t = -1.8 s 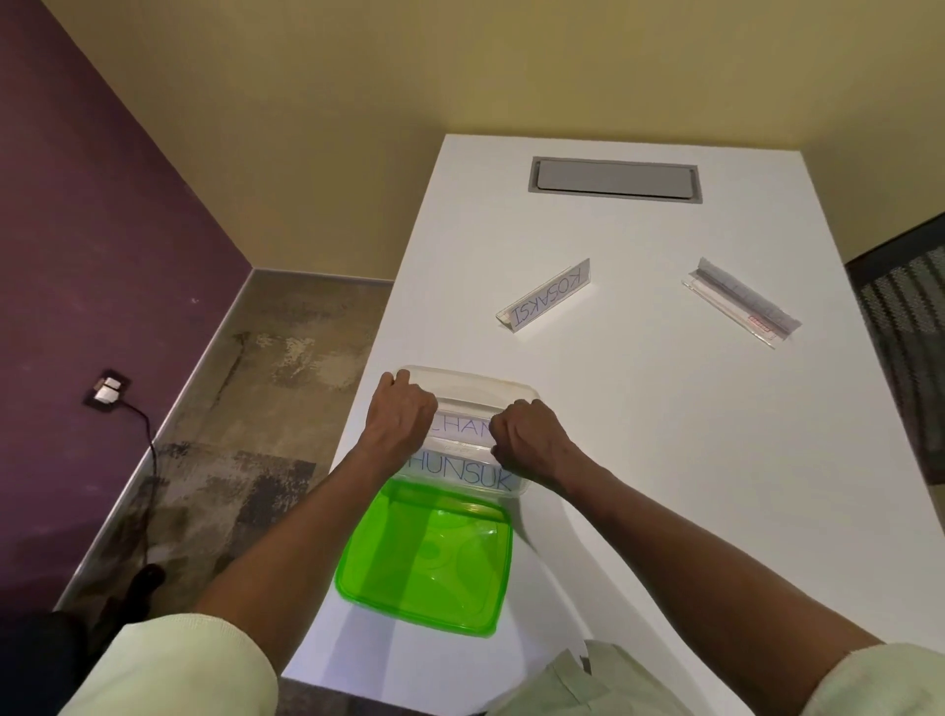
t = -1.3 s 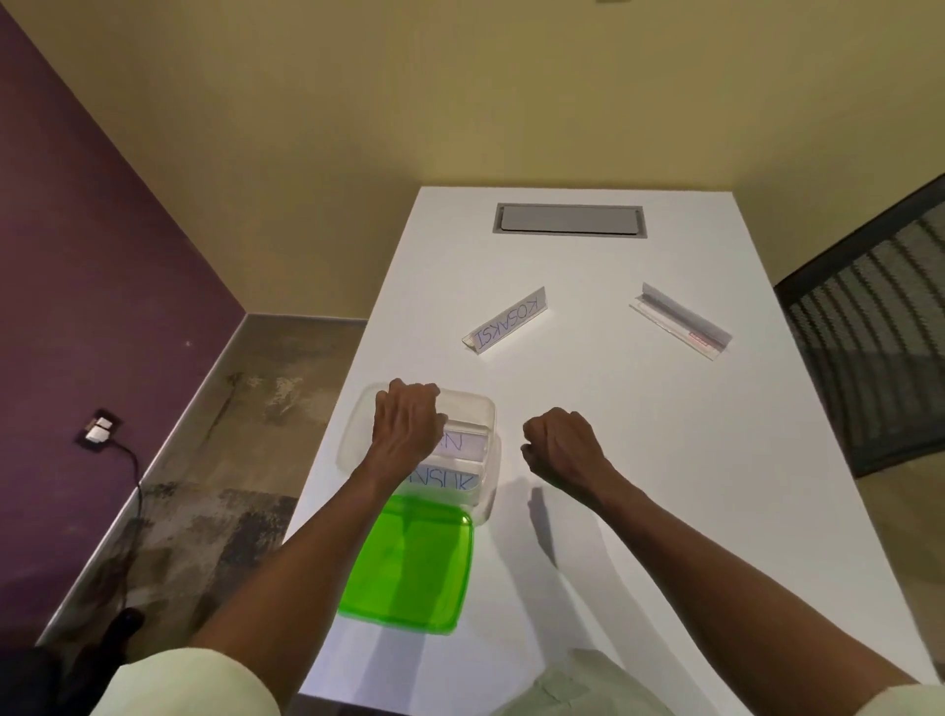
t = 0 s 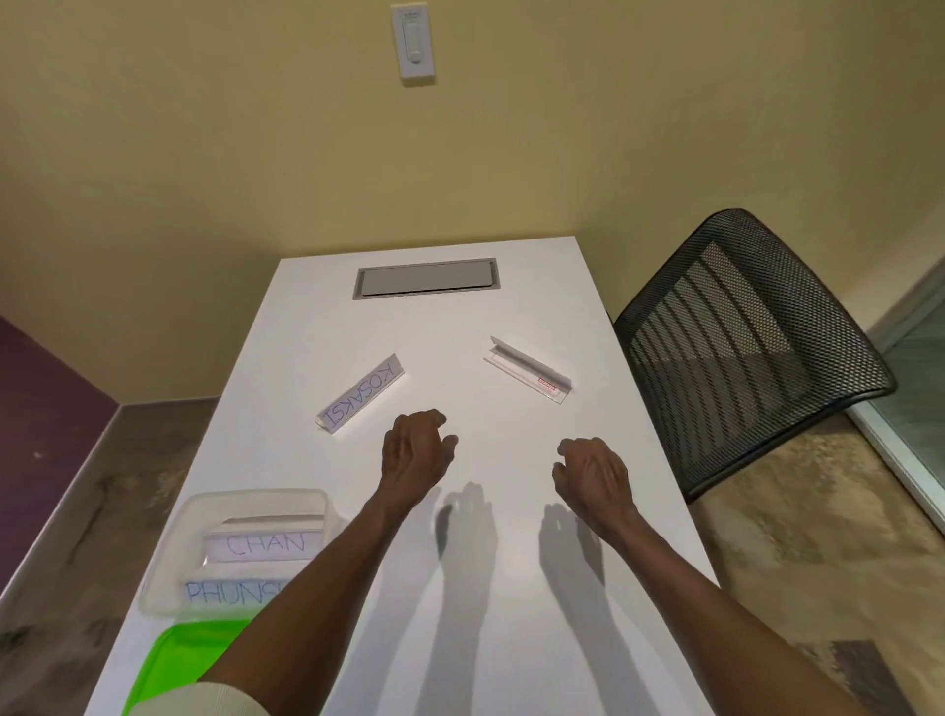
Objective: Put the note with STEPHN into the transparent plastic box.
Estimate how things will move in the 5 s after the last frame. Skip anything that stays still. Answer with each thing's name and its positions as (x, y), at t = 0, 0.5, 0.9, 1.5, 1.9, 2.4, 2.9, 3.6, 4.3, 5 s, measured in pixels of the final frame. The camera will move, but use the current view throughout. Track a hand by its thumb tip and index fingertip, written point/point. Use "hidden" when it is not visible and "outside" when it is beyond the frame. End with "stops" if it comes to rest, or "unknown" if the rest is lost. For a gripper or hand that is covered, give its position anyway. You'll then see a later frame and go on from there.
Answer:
left hand: (450, 436)/(437, 416) (464, 393)/(455, 390) (465, 368)/(467, 373) (471, 337)/(476, 338) (487, 333)/(493, 334) (489, 338)/(491, 339) (478, 344)/(482, 340) (477, 379)/(476, 376) (475, 375)/(480, 353) (473, 366)/(477, 365)
right hand: (573, 469)/(574, 468) (579, 417)/(581, 414) (583, 400)/(587, 404) (585, 383)/(583, 399) (577, 379)/(575, 396) (574, 382)/(569, 388) (575, 369)/(569, 377) (575, 389)/(584, 391) (573, 377)/(570, 354) (569, 377)/(560, 368)

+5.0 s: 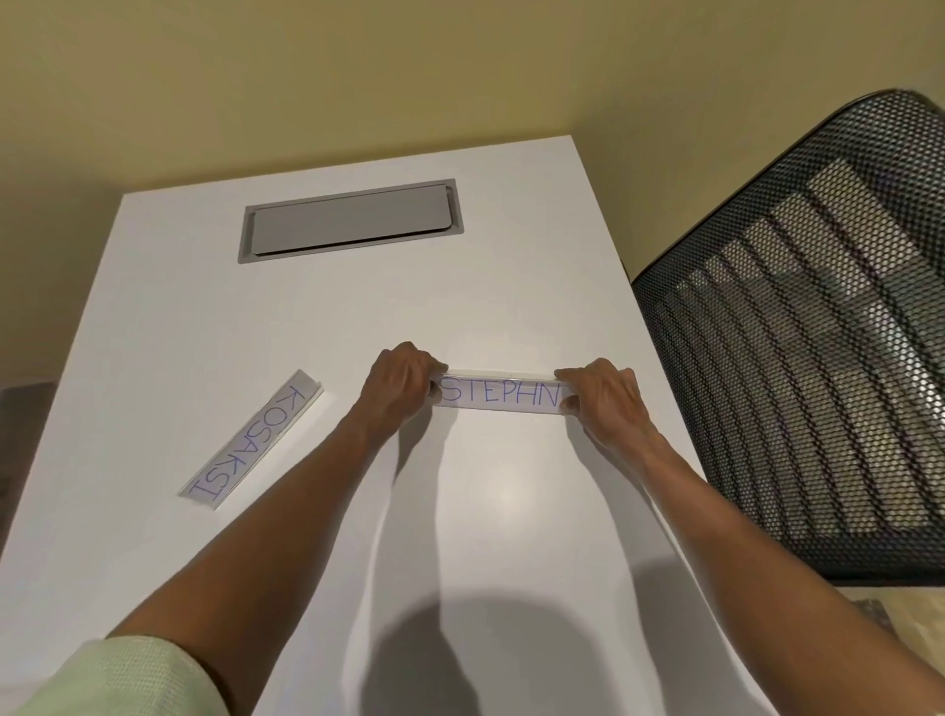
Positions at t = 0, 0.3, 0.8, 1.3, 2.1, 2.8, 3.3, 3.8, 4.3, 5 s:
STEPHN name card: (503, 393) (503, 392) (496, 426) (451, 518) outside outside outside outside outside outside
left hand: (426, 383)/(433, 378) (422, 379)/(434, 377) (405, 406)/(428, 405) (319, 528)/(343, 516) outside/(139, 713) outside outside outside outside outside
right hand: (575, 395)/(561, 378) (581, 399)/(578, 404) (583, 423)/(597, 427) (549, 506)/(536, 473) outside outside outside outside outside outside

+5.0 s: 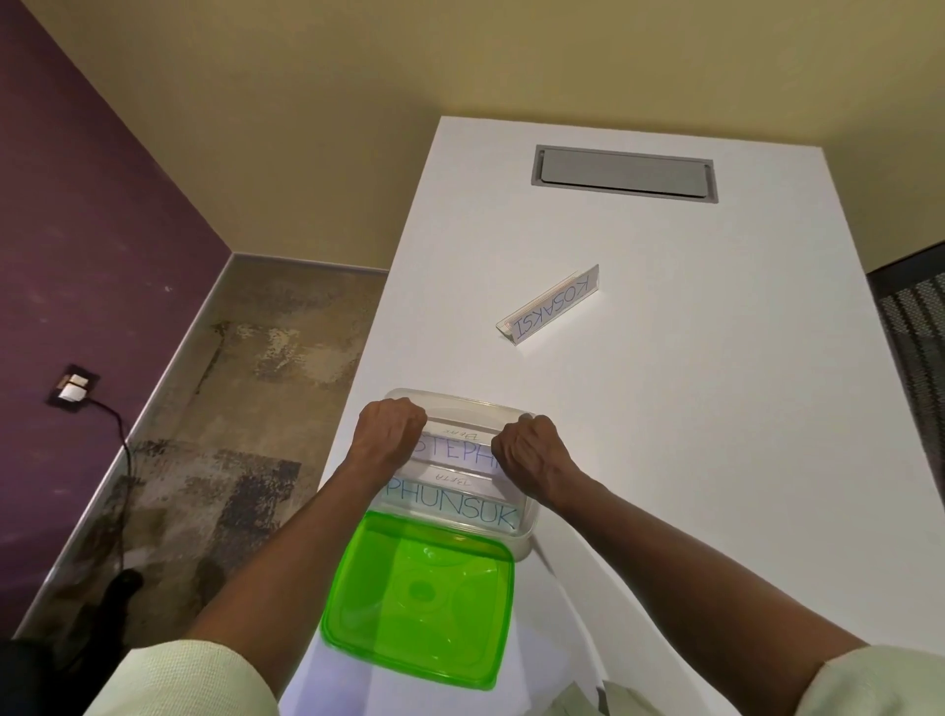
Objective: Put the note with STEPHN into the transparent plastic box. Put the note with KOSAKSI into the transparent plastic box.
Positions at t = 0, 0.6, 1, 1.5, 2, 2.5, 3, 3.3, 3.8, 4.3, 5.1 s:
KOSAKSI name card: (549, 304) (549, 304) (549, 304) (549, 304) (549, 304) (549, 304) (549, 304) (555, 305) (586, 300) (615, 333) (617, 340)
left hand: (396, 424)/(404, 429) (420, 402)/(428, 405) (472, 390)/(478, 398) (530, 363)/(535, 369) (524, 333)/(533, 336) (520, 344)/(504, 346) (522, 348)/(516, 338) (526, 346)/(527, 337) (549, 329)/(553, 334) (598, 376)/(610, 385) (579, 326)/(579, 340)
right hand: (540, 466)/(533, 472) (552, 466)/(550, 460) (619, 460)/(631, 452) (689, 411)/(686, 407) (690, 358)/(694, 353) (640, 314)/(624, 295) (621, 301)/(599, 284) (626, 303)/(601, 290) (655, 277)/(649, 289) (638, 275)/(646, 277) (627, 315)/(636, 317)

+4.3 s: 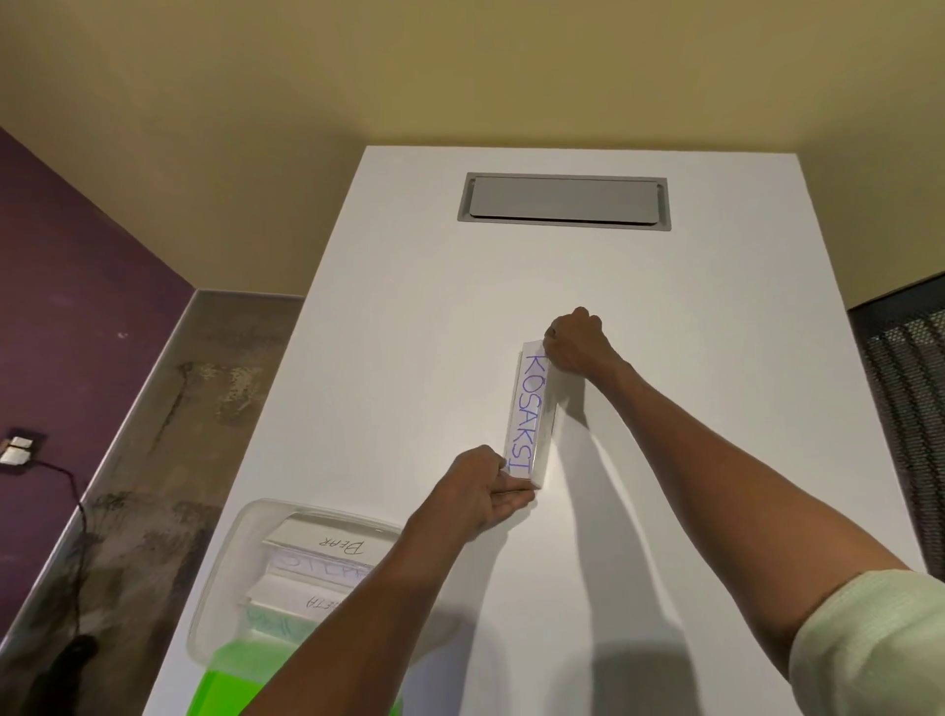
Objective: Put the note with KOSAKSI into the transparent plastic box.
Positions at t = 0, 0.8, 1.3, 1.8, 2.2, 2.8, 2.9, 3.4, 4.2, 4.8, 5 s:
KOSAKSI name card: (529, 412) (532, 419) (536, 419) (536, 419) (538, 417) (556, 407) (556, 408) (556, 417) (560, 451) stops
left hand: (504, 470)/(520, 478) (479, 409)/(482, 425) (514, 362)/(521, 341) (531, 354)/(541, 338) (526, 356)/(541, 341) (548, 338)/(553, 322) (553, 342)/(561, 330) (531, 347)/(543, 355) (482, 408)/(489, 407) (490, 425)/(490, 409) (481, 452)/(491, 415)
right hand: (558, 338)/(561, 343) (541, 390)/(556, 388) (530, 481)/(550, 500) (532, 512)/(529, 511) (525, 494)/(519, 493) (552, 492)/(545, 491) (547, 488)/(543, 487) (554, 484)/(552, 485) (630, 457)/(636, 464) (637, 429)/(658, 449) (630, 462)/(627, 436)

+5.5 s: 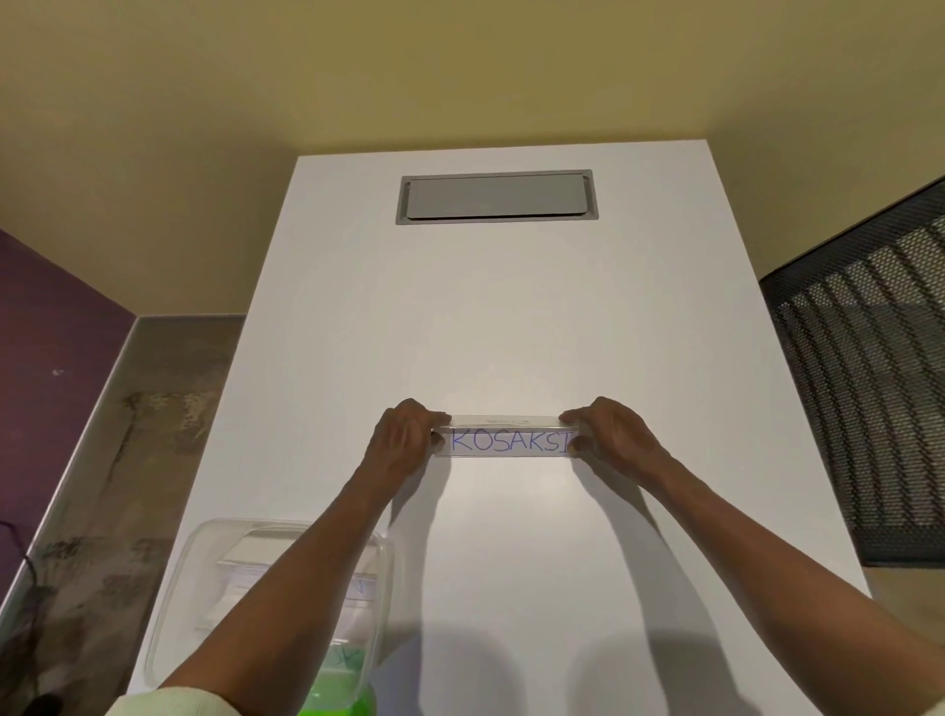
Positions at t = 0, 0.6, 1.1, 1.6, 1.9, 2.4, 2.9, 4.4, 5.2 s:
KOSAKSI name card: (506, 437) (505, 437) (470, 453) (351, 555) (275, 605) (264, 642) (280, 642) (532, 601) (532, 601)
left hand: (436, 437)/(442, 415) (432, 428)/(442, 416) (372, 443)/(390, 431) (206, 544)/(254, 515) (155, 596)/(180, 566) (176, 635)/(191, 603) (194, 639)/(207, 615) (128, 588)/(136, 595) (171, 598)/(171, 578)
right hand: (580, 442)/(569, 420) (580, 437)/(567, 422) (555, 457)/(542, 425) (448, 575)/(441, 553) (358, 642)/(363, 607) (345, 672)/(348, 654) (336, 653)/(339, 641) (374, 618)/(398, 608) (369, 624)/(375, 650)

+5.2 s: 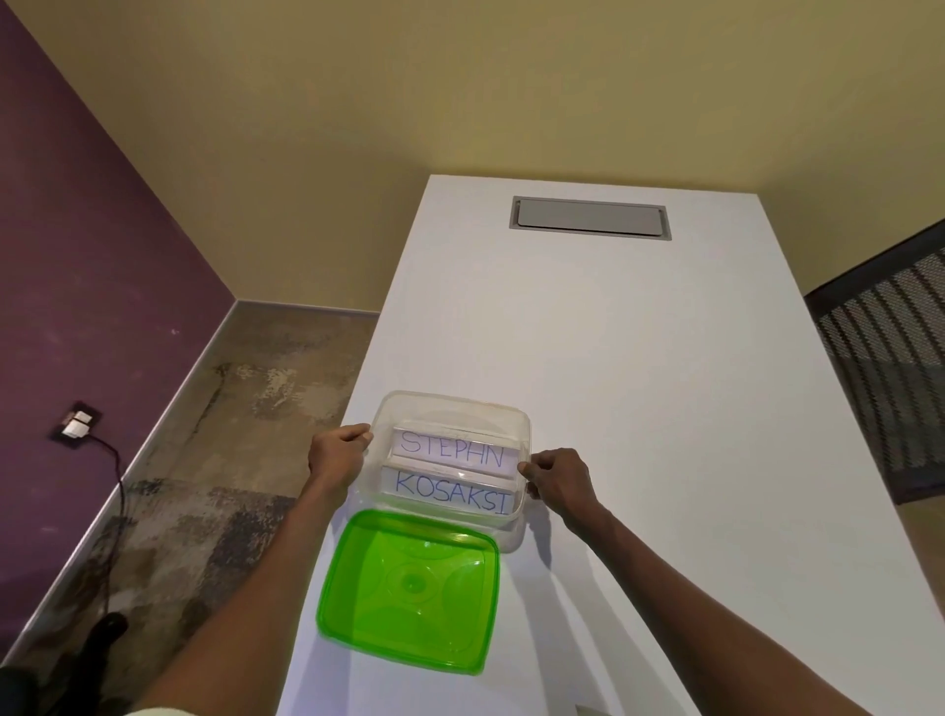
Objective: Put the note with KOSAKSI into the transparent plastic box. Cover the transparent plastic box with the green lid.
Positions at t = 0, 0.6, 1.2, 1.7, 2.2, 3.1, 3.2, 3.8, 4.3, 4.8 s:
transparent plastic box: (449, 461) (563, 442) (645, 453) (638, 447) stops
green plastic lid: (409, 589) (409, 589) (409, 589) (409, 589) (409, 589) (409, 589) (409, 589) (414, 588) (417, 582) (457, 511)
left hand: (371, 438)/(364, 430) (479, 419)/(470, 411) (561, 437)/(562, 423) (558, 438)/(558, 422) (553, 436)/(553, 421) (419, 485)/(421, 476) (404, 496)/(404, 485) (364, 544)/(342, 532) (347, 551)/(342, 544) (377, 478)/(374, 475)
right hand: (523, 466)/(526, 485) (651, 450)/(662, 477) (732, 459)/(753, 485) (720, 454)/(741, 470) (719, 454)/(742, 476) (628, 445)/(625, 460) (592, 469)/(588, 481) (513, 589)/(512, 591) (511, 584)/(507, 586) (546, 512)/(543, 492)

